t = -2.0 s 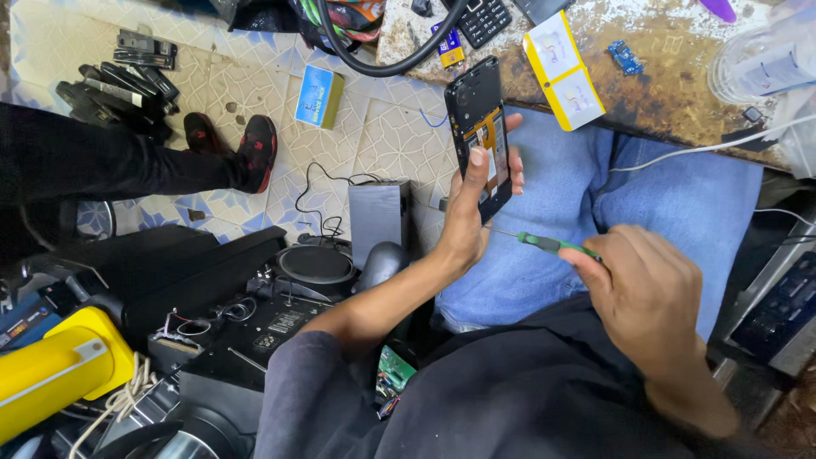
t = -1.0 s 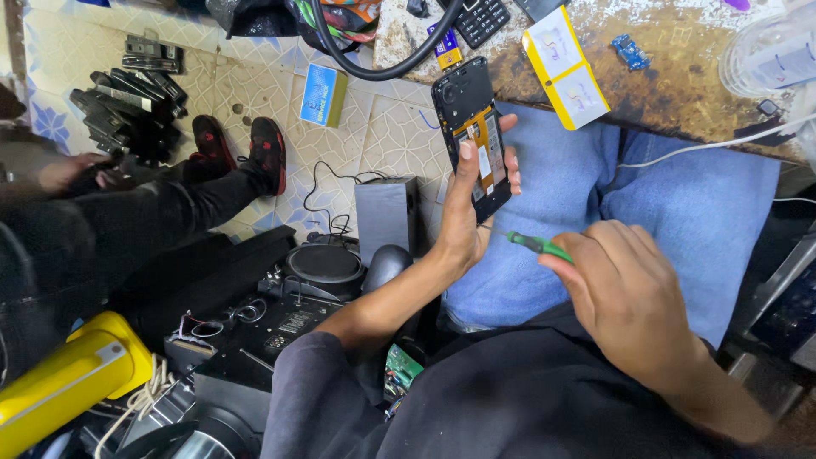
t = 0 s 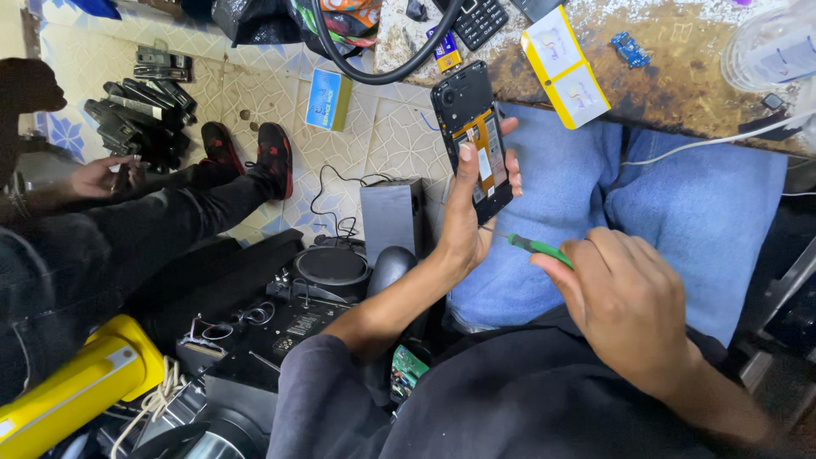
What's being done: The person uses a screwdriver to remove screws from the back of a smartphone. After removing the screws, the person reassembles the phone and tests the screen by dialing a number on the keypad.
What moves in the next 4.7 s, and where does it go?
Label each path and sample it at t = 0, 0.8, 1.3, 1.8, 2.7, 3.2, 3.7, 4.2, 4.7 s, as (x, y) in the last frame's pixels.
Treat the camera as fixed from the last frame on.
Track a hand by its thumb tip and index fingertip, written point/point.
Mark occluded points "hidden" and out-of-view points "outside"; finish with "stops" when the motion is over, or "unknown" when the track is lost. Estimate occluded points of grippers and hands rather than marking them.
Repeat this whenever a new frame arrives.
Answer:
green-handled screwdriver: (548, 251) (544, 259) (538, 262) outside outside outside (621, 174) (571, 236) (561, 238)
left hand: (467, 148)/(510, 124) (472, 149)/(518, 129) (458, 147)/(517, 116) (428, 149)/(529, 111) (435, 143)/(538, 114) (434, 140)/(536, 114) (427, 138)/(525, 116) (432, 142)/(530, 126) (434, 142)/(531, 126)
right hand: (531, 263)/(571, 267) (534, 272)/(551, 258) (526, 273)/(539, 262) outside outside outside (649, 177)/(646, 161) (588, 248)/(590, 234) (579, 253)/(580, 235)

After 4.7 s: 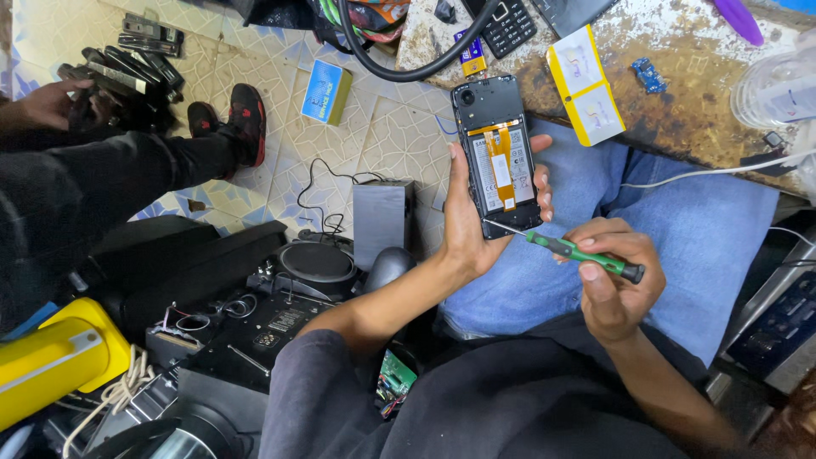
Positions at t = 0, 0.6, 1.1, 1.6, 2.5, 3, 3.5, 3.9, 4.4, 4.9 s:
black smartphone with exposed battery: (496, 157) (496, 157) (497, 158) (515, 155) (511, 157) (510, 158) (508, 158) (507, 158) (508, 158) (522, 166)
green-handled screwdriver: (570, 250) (573, 252) (574, 250) (567, 262) (577, 250) (576, 256) (575, 256) (572, 259) (568, 254) (592, 258)
left hand: (451, 145)/(548, 139) (451, 144)/(548, 140) (452, 145)/(546, 141) (482, 154)/(548, 145) (481, 151)/(549, 147) (480, 153)/(548, 149) (478, 152)/(550, 149) (477, 151)/(548, 148) (479, 150)/(548, 149) (487, 155)/(570, 156)
right hand: (587, 266)/(587, 249) (589, 265)/(590, 250) (590, 264)/(591, 250) (571, 282)/(587, 268) (570, 262)/(602, 261) (565, 272)/(590, 246) (571, 268)/(591, 251) (566, 268)/(584, 249) (554, 264)/(575, 249) (557, 265)/(584, 235)

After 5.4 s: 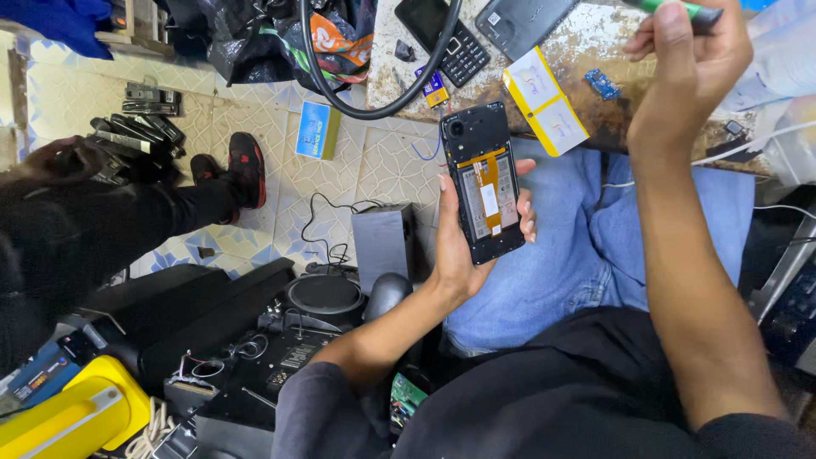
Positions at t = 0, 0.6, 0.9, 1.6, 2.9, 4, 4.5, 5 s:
green-handled screwdriver: (653, 5) (666, 36) outside (576, 8) (569, 17) outside outside outside
right hand: outside/(667, 13) outside (568, 13)/outside (577, 22)/(560, 12) (564, 23)/(577, 34) outside outside outside/(651, 13)

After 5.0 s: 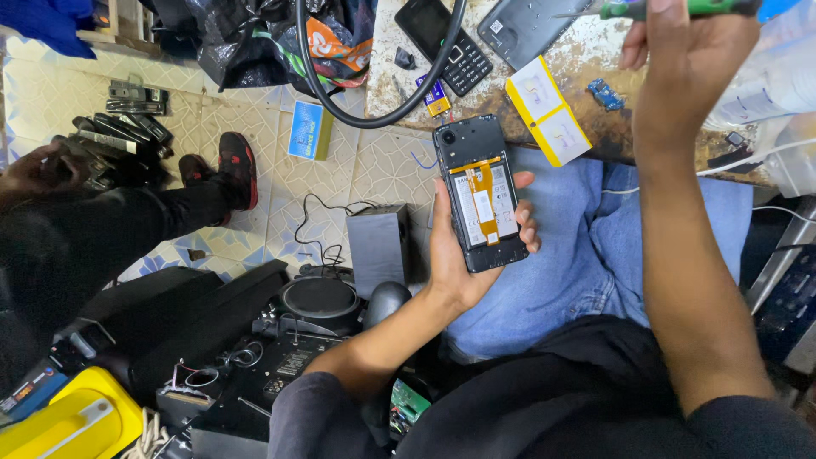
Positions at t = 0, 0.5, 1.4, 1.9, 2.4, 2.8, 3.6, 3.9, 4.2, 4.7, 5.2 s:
green-handled screwdriver: (637, 9) (674, 246) (626, 269) (625, 267) (614, 280) (596, 276) (602, 266) stops
left hand: (437, 180)/(531, 177) (428, 179)/(521, 172) (434, 182)/(526, 174) (434, 181)/(526, 174) (432, 184)/(527, 177) (443, 196)/(530, 177) (460, 197)/(534, 181) stops
right hand: outside/(659, 29) (691, 241)/(697, 228) (630, 274)/(635, 261) (629, 271)/(632, 260) (608, 279)/(620, 273) (585, 286)/(607, 268) (592, 269)/(617, 269) (591, 268)/(617, 266) (589, 273)/(609, 265) (590, 267)/(619, 268) (594, 271)/(604, 252)

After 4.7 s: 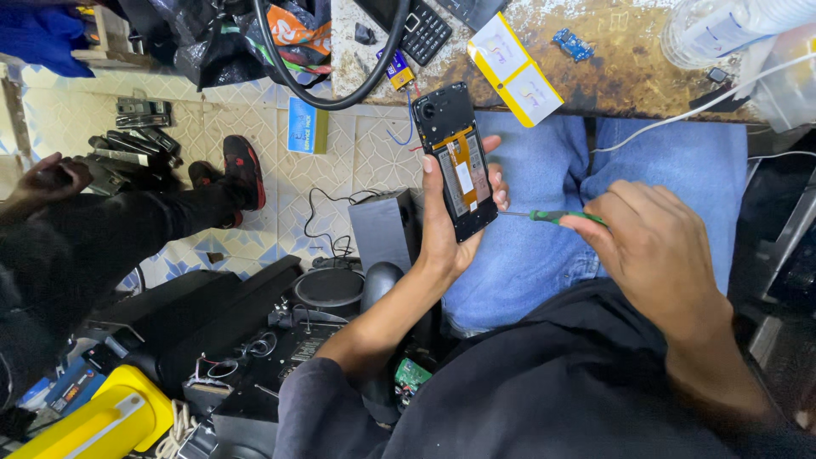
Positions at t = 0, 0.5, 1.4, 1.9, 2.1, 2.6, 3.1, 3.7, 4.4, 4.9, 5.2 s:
black smartphone with exposed battery: (455, 162) (452, 161) (453, 161) (453, 162) (460, 167) (444, 164) (426, 166) (432, 166) (420, 166) (428, 171) (428, 171)
green-handled screwdriver: (574, 218) (570, 216) (570, 220) (569, 225) (571, 224) (580, 226) (576, 9) (559, 15) (568, 217) (569, 247) (564, 246)
left hand: (426, 160)/(497, 141) (422, 160)/(495, 139) (423, 158)/(496, 140) (420, 161)/(496, 142) (432, 161)/(504, 146) (409, 171)/(491, 135) (390, 175)/(465, 129) (396, 171)/(473, 130) (379, 170)/(457, 130) (385, 172)/(467, 139) (384, 172)/(469, 139)
right hand: (564, 224)/(595, 222) (567, 226)/(576, 206) (565, 227)/(580, 221) (565, 235)/(574, 222) (563, 231)/(577, 223) (573, 238)/(582, 208) (594, 13)/(593, 6) (567, 20)/(565, 2) (590, 225)/(598, 215) (590, 257)/(597, 248) (586, 255)/(592, 247)

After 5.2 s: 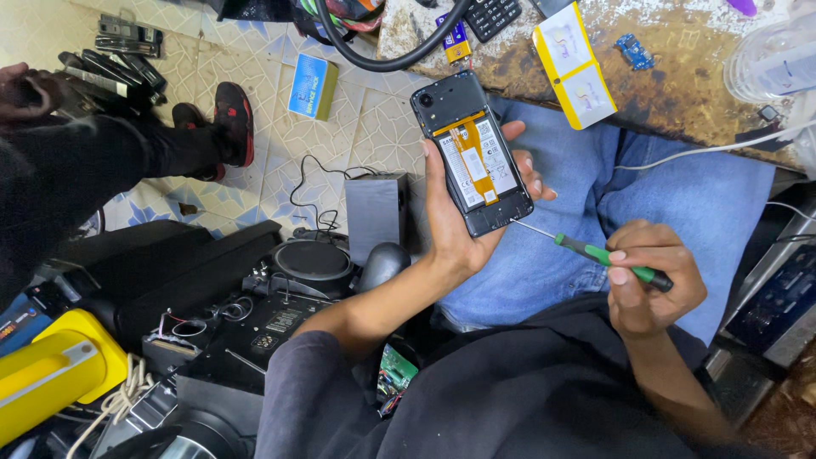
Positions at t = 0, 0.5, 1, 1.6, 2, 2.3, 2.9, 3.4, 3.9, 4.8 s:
black smartphone with exposed battery: (472, 153) (472, 154) (470, 153) (492, 148) stops
green-handled screwdriver: (595, 254) (595, 253) (595, 253) (590, 255) (582, 254) (583, 246) (584, 241) (581, 243) (584, 236) (588, 238)
left hand: (425, 145)/(522, 127) (427, 143)/(522, 128) (424, 143)/(520, 125) (467, 160)/(543, 126) (466, 153)/(539, 129) (467, 150)/(534, 128) (469, 150)/(536, 130) (468, 147)/(534, 128) (473, 146)/(537, 132) (465, 144)/(536, 127)
right hand: (618, 266)/(623, 259) (618, 264)/(622, 258) (618, 261)/(622, 258) (595, 270)/(603, 255) (586, 271)/(596, 261) (572, 258)/(598, 249) (577, 254)/(609, 254) (581, 255)/(595, 239) (579, 245)/(606, 245) (575, 249)/(605, 246)

